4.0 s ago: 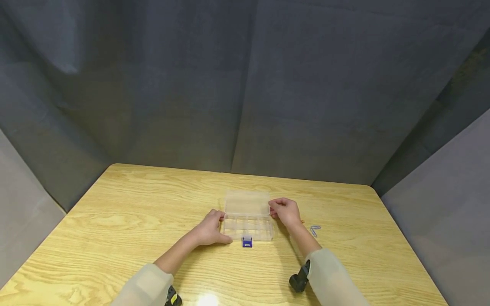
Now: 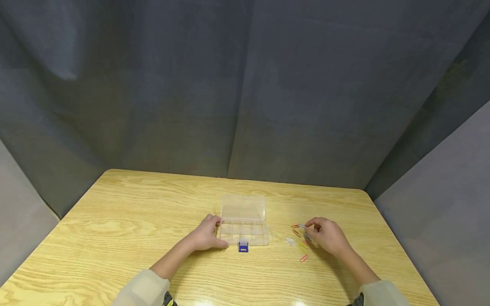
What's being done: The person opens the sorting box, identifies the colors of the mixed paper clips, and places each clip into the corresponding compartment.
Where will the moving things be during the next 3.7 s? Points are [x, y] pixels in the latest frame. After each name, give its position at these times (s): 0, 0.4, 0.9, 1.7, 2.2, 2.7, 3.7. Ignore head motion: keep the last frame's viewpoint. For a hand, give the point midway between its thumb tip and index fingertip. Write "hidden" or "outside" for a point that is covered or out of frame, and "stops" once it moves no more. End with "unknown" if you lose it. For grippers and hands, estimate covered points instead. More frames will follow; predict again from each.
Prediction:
blue paper clip: [302, 226] [297, 226] [288, 227] [273, 229] [267, 230] [260, 231] [239, 233]
right hand: [311, 226] [306, 227] [297, 228] [283, 229] [276, 230] [270, 231] [250, 232]

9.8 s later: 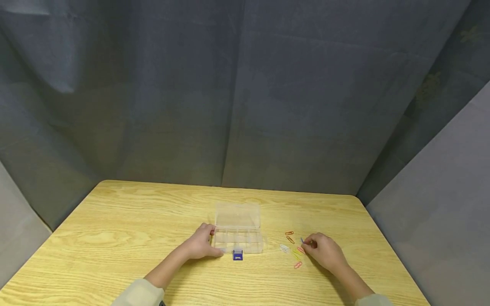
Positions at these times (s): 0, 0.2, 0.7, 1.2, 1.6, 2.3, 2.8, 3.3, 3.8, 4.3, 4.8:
blue paper clip: [302, 241] [301, 242] [299, 242] [298, 240] [295, 239] [289, 239] [283, 239] [278, 239] [269, 237] [262, 236] [255, 238]
right hand: [308, 243] [309, 243] [308, 241] [306, 240] [302, 240] [297, 239] [292, 239] [287, 238] [279, 237] [273, 236] [265, 237]

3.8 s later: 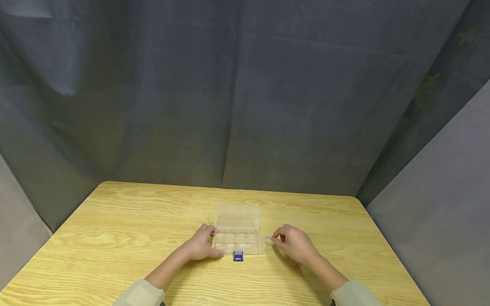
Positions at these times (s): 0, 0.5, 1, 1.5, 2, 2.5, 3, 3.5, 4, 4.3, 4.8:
blue paper clip: [269, 238] [263, 237] [255, 239] [247, 239] [232, 242] [224, 243] [221, 244] hidden hidden hidden hidden
right hand: [279, 238] [273, 237] [266, 238] [257, 238] [243, 241] [235, 241] [233, 242] [231, 243] [241, 239] [251, 236] [265, 234]

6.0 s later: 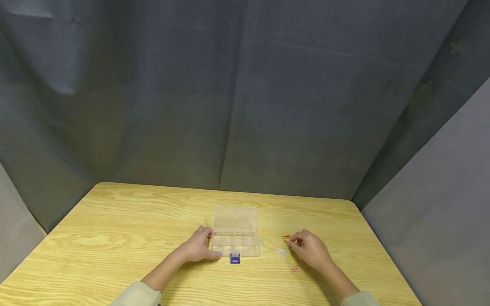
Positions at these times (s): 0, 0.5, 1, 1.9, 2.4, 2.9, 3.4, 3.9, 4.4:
orange paper clip: [286, 242] [286, 242] [286, 242] [280, 239] [273, 238] [266, 240] [260, 240] [256, 239] [247, 241]
right hand: [295, 241] [295, 244] [294, 244] [288, 239] [282, 240] [275, 240] [269, 240] [265, 239] [258, 240]

